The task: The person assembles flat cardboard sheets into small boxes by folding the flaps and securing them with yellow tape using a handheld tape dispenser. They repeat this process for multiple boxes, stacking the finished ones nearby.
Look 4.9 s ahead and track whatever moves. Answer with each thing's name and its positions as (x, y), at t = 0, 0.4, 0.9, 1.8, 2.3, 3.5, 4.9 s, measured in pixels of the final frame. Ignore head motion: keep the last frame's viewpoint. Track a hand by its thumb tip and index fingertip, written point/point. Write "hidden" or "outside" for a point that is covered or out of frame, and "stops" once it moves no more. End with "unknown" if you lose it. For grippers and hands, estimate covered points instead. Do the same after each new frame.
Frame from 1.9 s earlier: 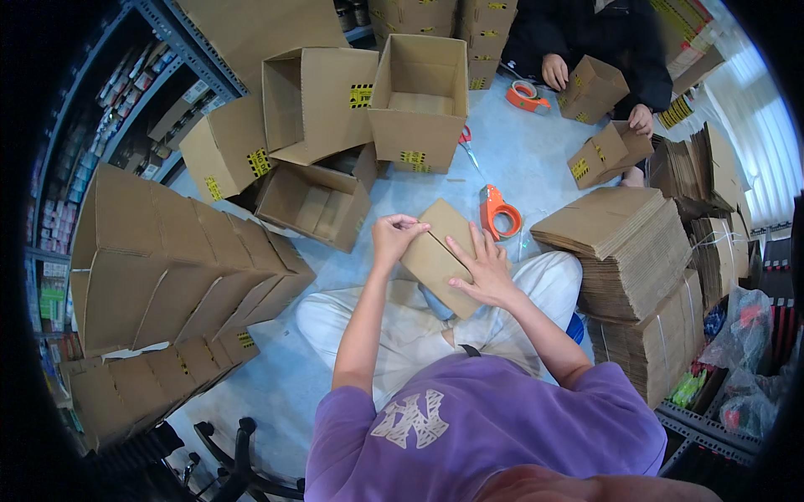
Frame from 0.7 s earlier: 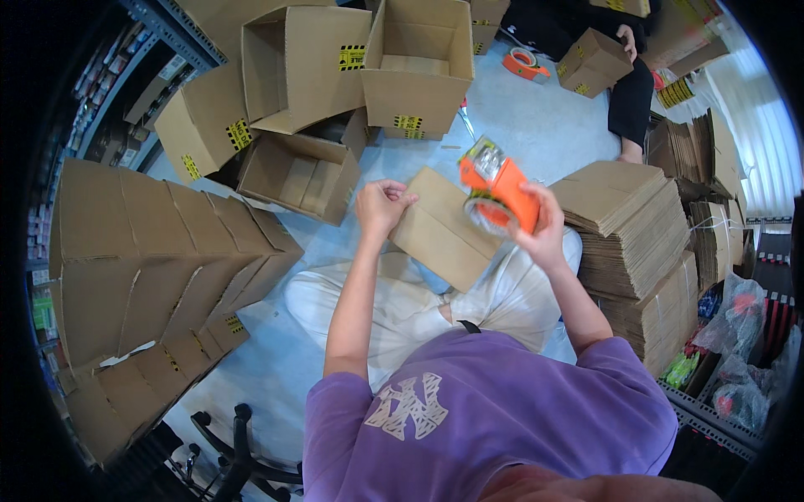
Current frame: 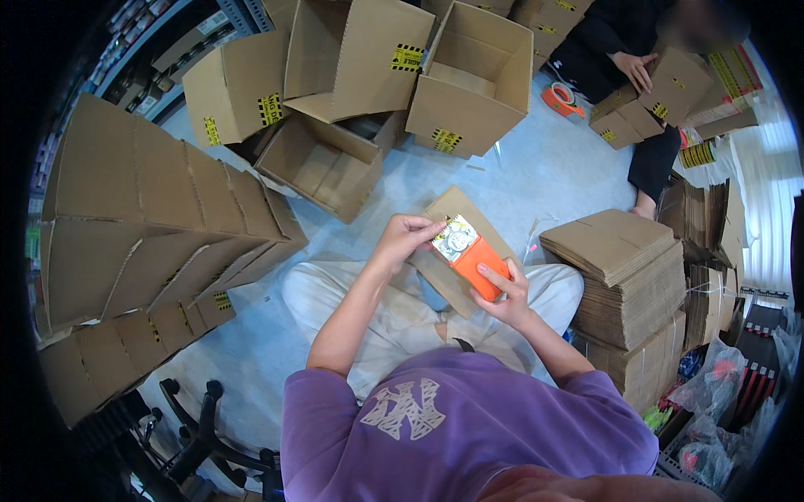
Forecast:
orange tape dispenser: (475, 261) (458, 235) (509, 294) (513, 304) (491, 290) (518, 292) (509, 278)
small cardboard box: (462, 248) (447, 256) (462, 256) (452, 229) (443, 213) (451, 215) (433, 214)
left hand: (438, 218)/(442, 230) (423, 196)/(415, 199) (424, 208)/(410, 195) (453, 190)/(456, 161) (476, 248)/(489, 214) (472, 257)/(477, 258) (425, 183)/(416, 158)
right hand: (473, 289)/(476, 265) (463, 267)/(460, 234) (509, 318)/(505, 291) (493, 324)/(495, 298) (474, 310)/(473, 287) (504, 317)/(514, 307) (489, 304)/(492, 278)

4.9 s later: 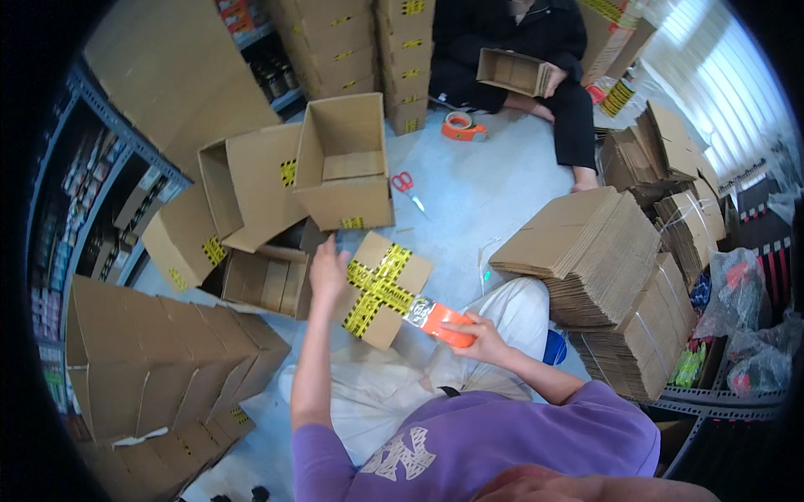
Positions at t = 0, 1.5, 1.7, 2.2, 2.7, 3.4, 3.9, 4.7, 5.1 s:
orange tape dispenser: (442, 323) (455, 243) stops
small cardboard box: (379, 289) (379, 296) (394, 315) (211, 186) (204, 270) (216, 264) stops
small cardboard box: hidden hidden hidden hidden hidden (547, 225) (587, 215) (380, 283) (385, 296)
left hand: (358, 266)/(344, 247) (373, 302)/(357, 299) (377, 331)/(366, 322) (196, 316)/(196, 296) (227, 365)/(227, 333) (239, 359)/(258, 337) (360, 336)/(354, 315) (371, 276)/(309, 268) (361, 323)/(322, 277)
right hand: (453, 347)/(441, 324) (413, 296)/(391, 301) (442, 300)/(408, 306) (304, 174)/(255, 174) (272, 305)/(272, 271) (536, 211)/(557, 212) (566, 302)/(612, 274) (409, 287)/(405, 275) (402, 254)/(404, 253)

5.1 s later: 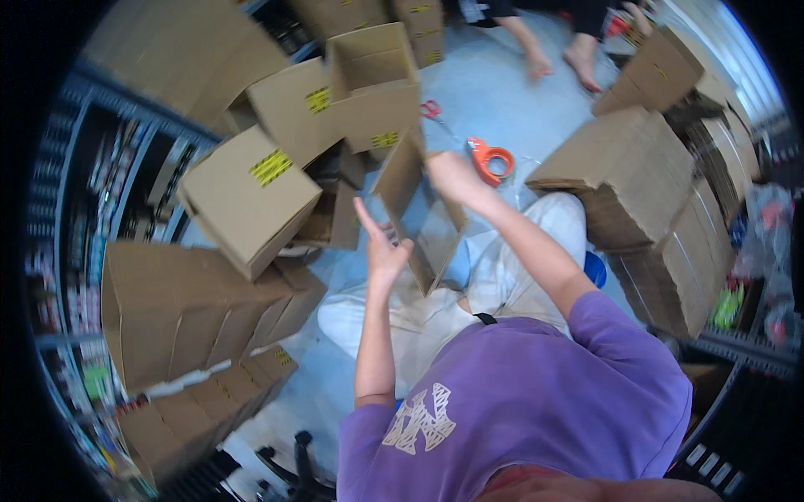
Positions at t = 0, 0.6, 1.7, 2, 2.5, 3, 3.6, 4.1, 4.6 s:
orange tape dispenser: (490, 161) (490, 161) (490, 161) (490, 161) (490, 161) (482, 160) (444, 237) (416, 225) (473, 248)
small cardboard box: (420, 211) (431, 224) (413, 222) (421, 234) (428, 242) (432, 237) (425, 233) (415, 241) (437, 237)
left hand: (397, 238)/(355, 197) (367, 176)/(360, 168) (372, 191)/(365, 188) (370, 210)/(370, 205) (385, 218)/(380, 214) (393, 216)/(389, 211) (400, 215)/(406, 223) (388, 209)/(385, 213) (408, 205)/(387, 188)
right hand: (434, 170)/(435, 169) (405, 248)/(421, 247) (410, 181)/(415, 171) (400, 241)/(389, 211) (474, 184)/(470, 181) (487, 180)/(494, 156) (457, 266)/(445, 242) (429, 249)/(419, 224) (478, 271)/(472, 250)

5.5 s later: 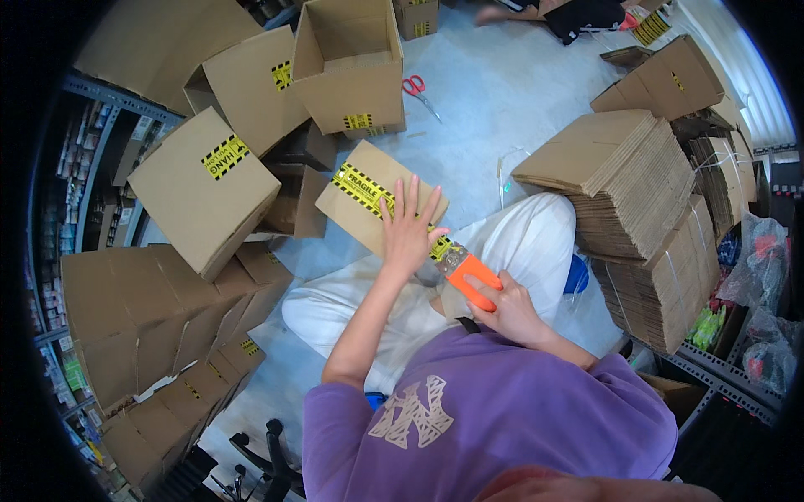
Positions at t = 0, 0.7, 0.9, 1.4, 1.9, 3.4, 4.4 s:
orange tape dispenser: (470, 277) (511, 213) (509, 216) (449, 259) (452, 258) (480, 153) (481, 156)
small cardboard box: (379, 201) (390, 195) (380, 211) (375, 206) (375, 206) (375, 203) (451, 61)
left hand: (446, 229)/(439, 190) (404, 240)/(441, 226) (364, 262)/(397, 264) (399, 226)/(412, 230) (338, 167)/(337, 169) (390, 204)/(348, 167) (455, 110)/(425, 78)
right hand: (476, 310)/(470, 281) (509, 238)/(503, 214) (516, 251)/(511, 216) (463, 289)/(460, 268) (469, 287)/(455, 253) (459, 173)/(466, 147) (487, 122)/(492, 100)

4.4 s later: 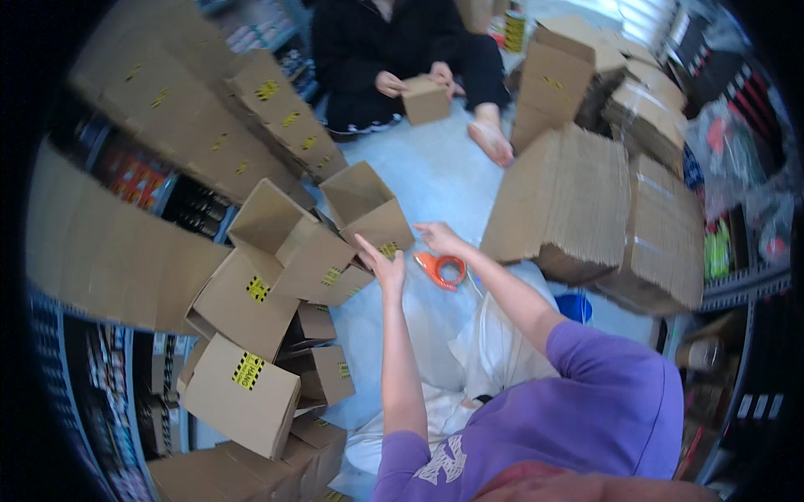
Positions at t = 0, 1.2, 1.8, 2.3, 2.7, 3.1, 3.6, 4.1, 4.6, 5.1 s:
small cardboard box: hidden (394, 353) (350, 339) (363, 342) (354, 351) (377, 356) (400, 353) (404, 349) (403, 359) (413, 357)
left hand: (396, 246)/(359, 233) (379, 383)/(365, 361) (331, 314)/(308, 310) (338, 322)/(303, 318) (338, 361)/(289, 341) (326, 340)/(313, 340) (386, 357)/(383, 353) (382, 340)/(365, 328) (378, 349)/(364, 341) (373, 347)/(367, 342)
right hand: (428, 237)/(421, 215) (484, 390)/(451, 358) (374, 355)/(354, 339) (367, 349)/(371, 330) (379, 334)/(379, 331) (380, 330)/(368, 317) (401, 365)/(380, 347) (415, 326)/(394, 305) (432, 352)/(416, 329) (447, 281)/(444, 274)

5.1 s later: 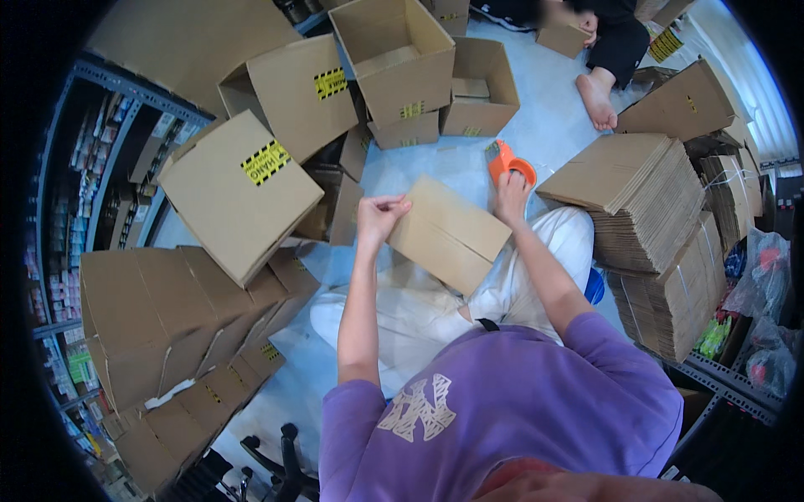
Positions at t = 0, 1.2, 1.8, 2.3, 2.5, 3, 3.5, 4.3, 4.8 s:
orange tape dispenser: (510, 167) (429, 221) (499, 258) (505, 265) (526, 282) (507, 247) (500, 247) (487, 248) (508, 178)
small cardboard box: (448, 235) (429, 240) (457, 236) (439, 218) (434, 208) (420, 216) stops
left hand: (408, 205)/(403, 197) (400, 191)/(397, 195) (442, 185)/(415, 165) (485, 242)/(476, 203) (466, 246)/(486, 216) (450, 236)/(457, 228) (371, 195)/(369, 196) (461, 230)/(441, 175) (441, 216)/(390, 182)
right hand: (501, 188)/(504, 180) (444, 249)/(433, 220) (509, 284)/(500, 260) (505, 279)/(500, 264) (524, 275)/(515, 260) (518, 286)/(516, 258) (518, 277)/(503, 250) (504, 273)/(487, 251) (496, 197)/(499, 173)

